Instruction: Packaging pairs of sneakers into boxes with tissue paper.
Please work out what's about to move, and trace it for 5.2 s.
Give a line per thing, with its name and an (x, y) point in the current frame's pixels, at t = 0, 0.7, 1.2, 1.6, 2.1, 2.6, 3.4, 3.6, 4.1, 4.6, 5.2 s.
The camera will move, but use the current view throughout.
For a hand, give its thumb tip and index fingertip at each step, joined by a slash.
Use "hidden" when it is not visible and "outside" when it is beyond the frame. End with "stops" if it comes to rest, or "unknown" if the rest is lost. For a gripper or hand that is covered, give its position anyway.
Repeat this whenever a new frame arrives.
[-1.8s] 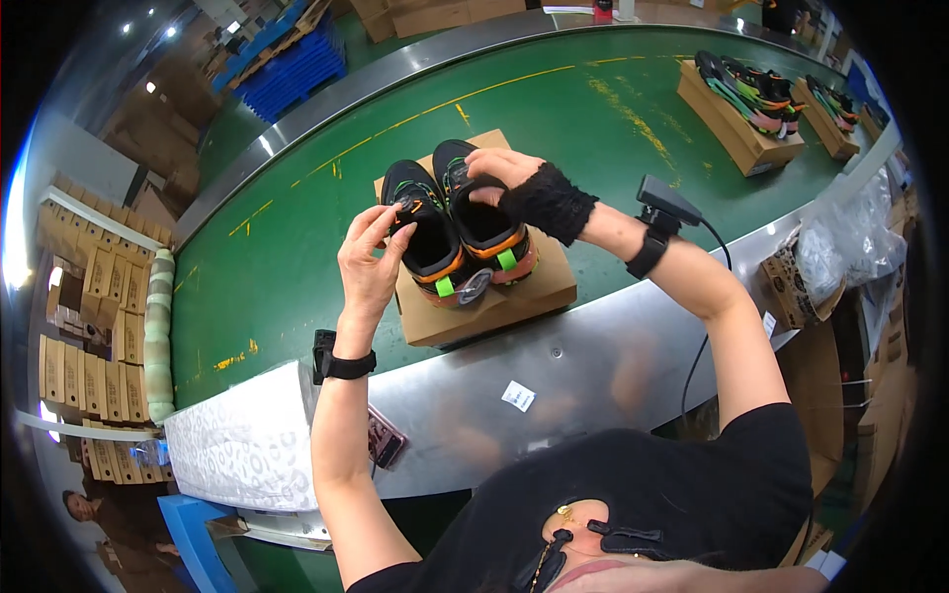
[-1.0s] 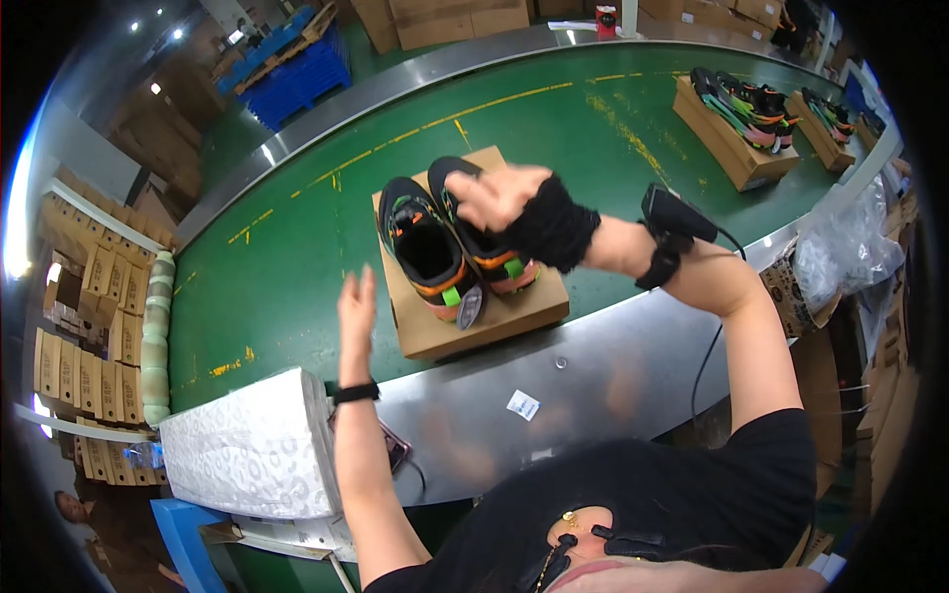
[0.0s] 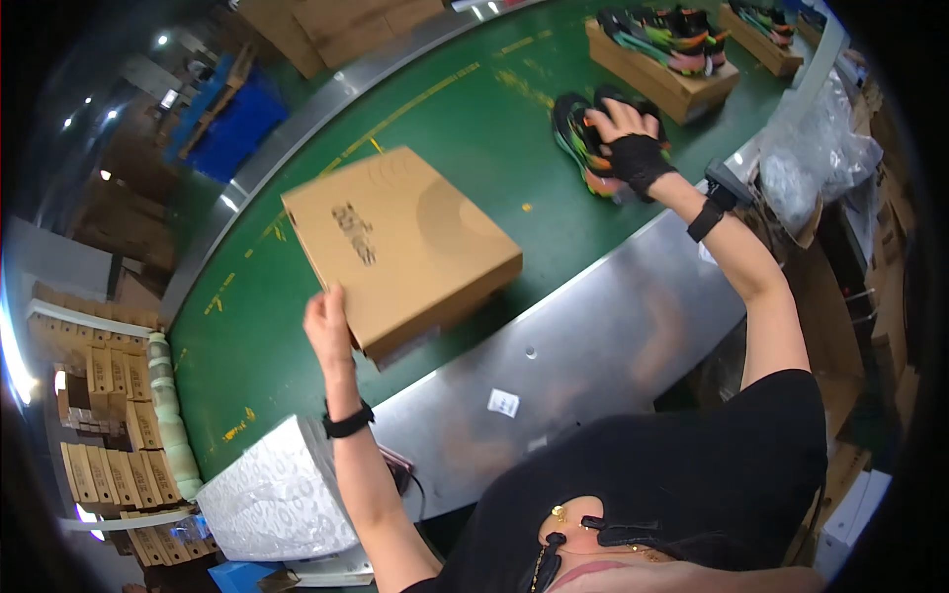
black, green and orange sneaker: (586, 145) (569, 182) (569, 182) (569, 182) (569, 182) (569, 182) (569, 182) (552, 182) (581, 232) (332, 286) (380, 344)
black, green and orange sneaker: (641, 125) (590, 162) stops
brown cardboard shoebox: (400, 252) (373, 259) (383, 291) (381, 291) (391, 260) (389, 243) (408, 313) stops
white patterned tissue sheet: (274, 497) (274, 497) (274, 497) (274, 497) (284, 508) (235, 342) (405, 185) (418, 187) (387, 234) (353, 271) (357, 242)
left hand: (334, 285)/(343, 293) (310, 289)/(340, 279) (361, 367)/(348, 346) (282, 476)/(282, 469) (291, 504)/(289, 502) (163, 343)/(177, 330) (321, 371)/(314, 374) (308, 390)/(351, 397) (320, 371)/(332, 362) (310, 390)/(321, 385) (344, 286)/(338, 281)
right hand: (594, 148)/(584, 119) (438, 293)/(428, 232) (535, 341)/(510, 326) (485, 379)/(482, 381) (429, 318)/(413, 325) (376, 384)/(326, 332) (518, 67)/(546, 60) (544, 138)/(555, 129) (617, 196)/(639, 203) (374, 270)/(391, 273) (434, 262)/(432, 249)

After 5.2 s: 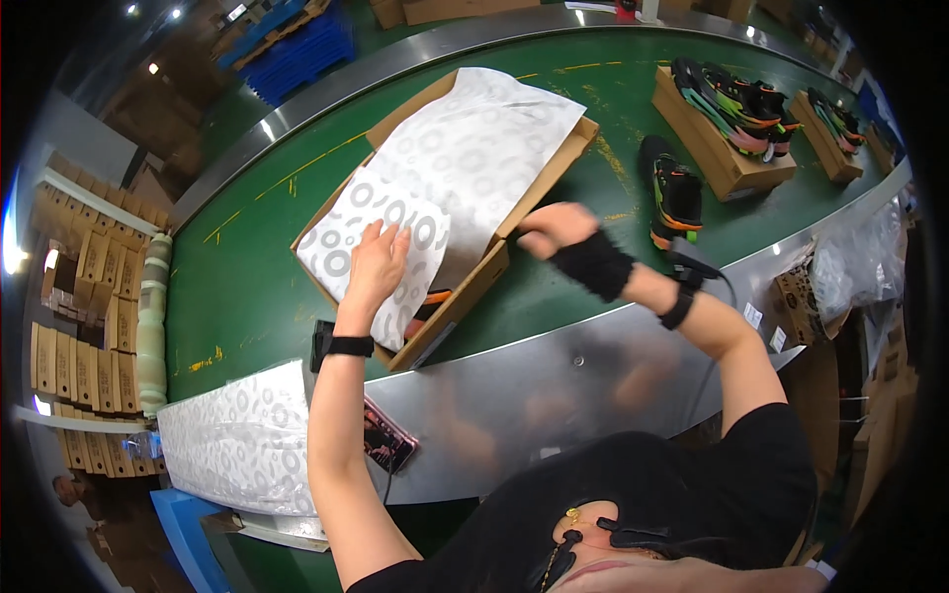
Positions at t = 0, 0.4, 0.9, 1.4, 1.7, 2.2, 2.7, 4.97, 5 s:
black, green and orange sneaker: (670, 193) (674, 188) (691, 323) (477, 335) (365, 277) (390, 235) hidden hidden hidden
brown cardboard shoebox: (442, 245) (442, 245) (442, 245) (442, 245) (442, 245) (442, 245) (372, 252) (191, 435) (191, 435)
white patterned tissue sheet: (442, 193) (429, 206) (451, 214) (451, 214) (432, 192) (430, 206) (430, 206) hidden hidden
brown cardboard shoebox: (719, 148) (719, 148) (719, 148) (719, 148) (719, 148) (719, 148) (719, 148) (691, 162) (691, 165)
black, green and orange sneaker: (722, 113) (722, 113) (722, 113) (722, 113) (722, 113) (722, 113) (722, 113) (702, 108) (701, 109)
black, green and orange sneaker: (759, 104) (759, 104) (759, 104) (759, 104) (759, 104) (759, 104) (759, 104) (737, 118) (737, 119)
left hand: (411, 235)/(400, 228) (439, 246)/(414, 236) (570, 338)/(546, 240) (437, 337)/(447, 310) (318, 261)/(348, 247) (362, 238)/(388, 261) (299, 310)/(357, 301) (246, 380)/(273, 353) (243, 389)/(269, 362)
right hand: (527, 242)/(528, 227) (661, 218)/(673, 207) (659, 205)/(643, 193) (417, 198)/(402, 187) (484, 215)/(515, 205) (508, 258)/(506, 257) (493, 251)/(465, 228) (696, 169)/(692, 181) (691, 170)/(687, 181)

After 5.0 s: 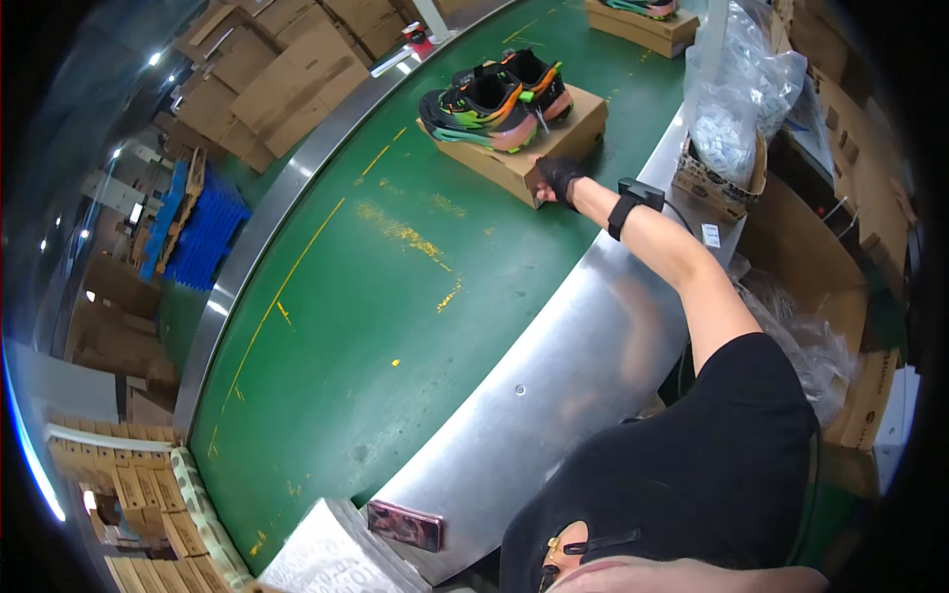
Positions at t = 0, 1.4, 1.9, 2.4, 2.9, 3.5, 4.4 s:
brown cardboard shoebox: (526, 153) (439, 257) (400, 279) (401, 279) (435, 282) (411, 309) (387, 315)
black, green and orange sneaker: (477, 114) (490, 124) (513, 162) stops
black, green and orange sneaker: (531, 83) (543, 107) (570, 156) stops
white patterned tissue sheet: (323, 551) (323, 551) (323, 551) (323, 551) (323, 551) (327, 588) (230, 555)
left hand: (286, 541)/(295, 514) (437, 338)/(445, 339) (363, 302)/(357, 311) (374, 393)/(372, 384) (394, 408)/(391, 395) (336, 560)/(331, 562) (211, 592)/(215, 583)
right hand: (525, 160)/(530, 169) (520, 102)/(535, 95) (527, 212)/(503, 182) (461, 223)/(453, 203) (648, 243)/(646, 234) (457, 367)/(422, 365) (439, 394)/(417, 395)

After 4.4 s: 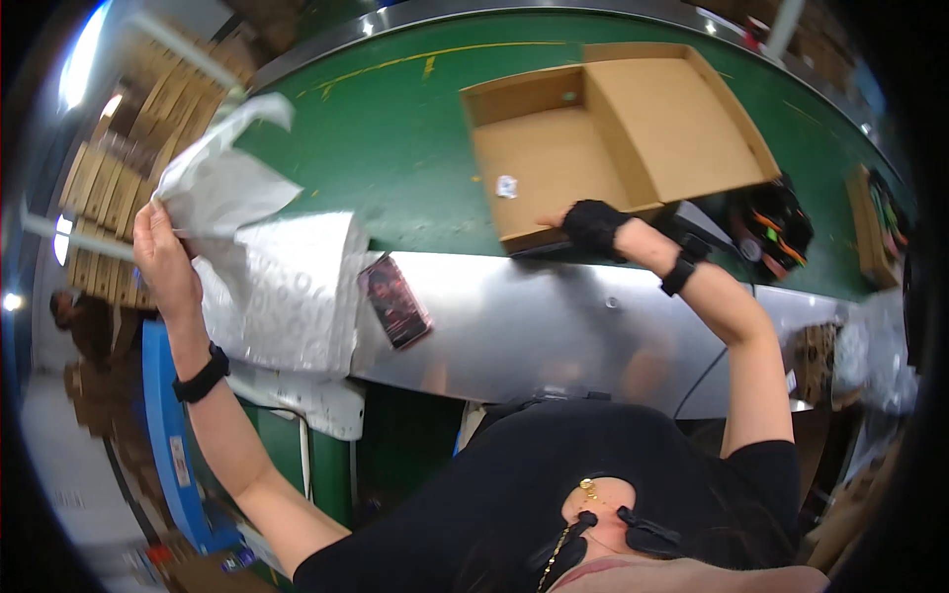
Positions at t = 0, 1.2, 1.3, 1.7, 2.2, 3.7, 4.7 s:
brown cardboard shoebox: (593, 148) (565, 197) stops
black, green and orange sneaker: (759, 237) (759, 237) (757, 203) (756, 230) (616, 81) hidden hidden
black, green and orange sneaker: (786, 219) (786, 219) (786, 219) (786, 219) (786, 219) (733, 249) (468, 129)
white patterned tissue sheet: (222, 185) (606, 134) (597, 135) (581, 130) (499, 151) (566, 105) (566, 105)
left hand: (156, 212)/(170, 205) (423, 199)/(438, 206) (443, 200)/(455, 201) (455, 195)/(458, 193) (392, 181)/(392, 178) (606, 223)/(599, 167) (431, 102)/(459, 110)
right hand: (555, 242)/(534, 224) (744, 202)/(747, 198) (723, 214)/(733, 212) (789, 243)/(787, 257) (682, 130)/(672, 139) (765, 185)/(761, 175) (609, 186)/(607, 203)

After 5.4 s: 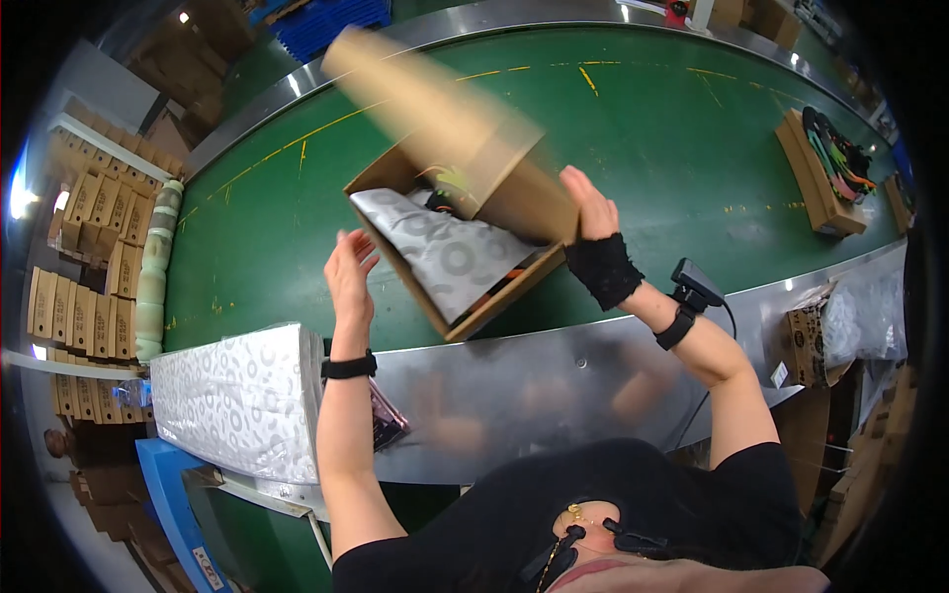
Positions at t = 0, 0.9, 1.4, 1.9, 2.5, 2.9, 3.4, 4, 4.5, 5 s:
brown cardboard shoebox: (460, 222) (473, 247) (210, 473) (280, 580) hidden hidden hidden hidden hidden hidden
small white desiccant packet: (778, 375) (778, 375) (778, 375) (778, 375) (778, 375) (774, 366) (763, 363) stops
left hand: (352, 231)/(371, 230) (382, 276)/(411, 263) (242, 545)/(241, 511) (413, 378)/(399, 352) (562, 359)/(530, 320) unknown
right hand: (571, 223)/(557, 188) (590, 257)/(553, 235) (607, 302)/(601, 271) (619, 319)/(620, 299) (602, 323)/(604, 311) (760, 367)/(764, 362) (819, 317)/(820, 314) (810, 267)/(810, 251) (732, 199)/(725, 182) (861, 298)/(865, 279)

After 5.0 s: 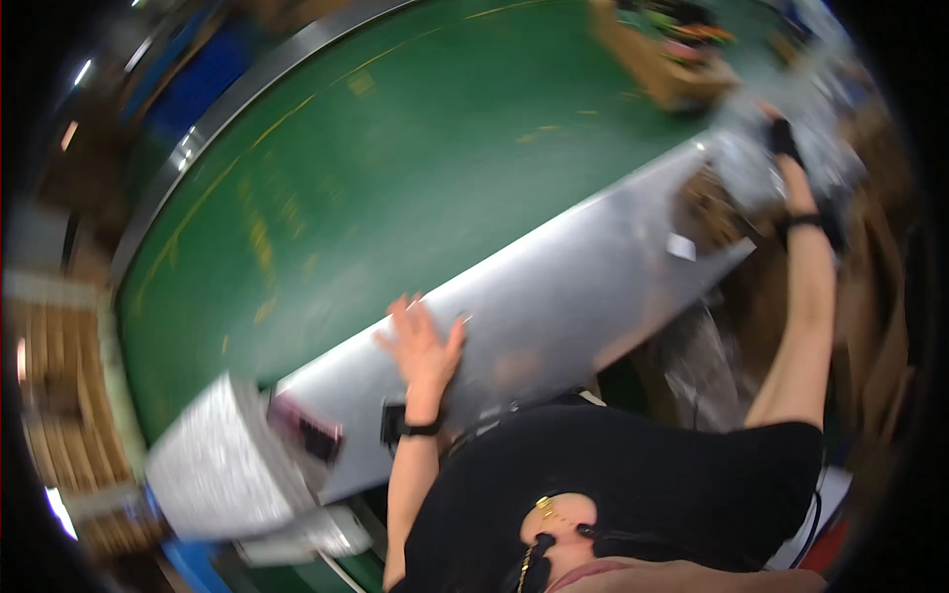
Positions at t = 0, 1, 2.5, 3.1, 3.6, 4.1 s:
handful of white desiccant packets: hidden (650, 222) (641, 229) (629, 243) (653, 235) (657, 237)
clear plastic bag of packets: (749, 156) (773, 174) (773, 174) (773, 174) (773, 174) (759, 173)
right hand: (761, 145)/(757, 126) (652, 232)/(662, 215) (711, 210)/(719, 210) (640, 198)/(647, 199) (637, 277)/(661, 234) (770, 120)/(770, 116)

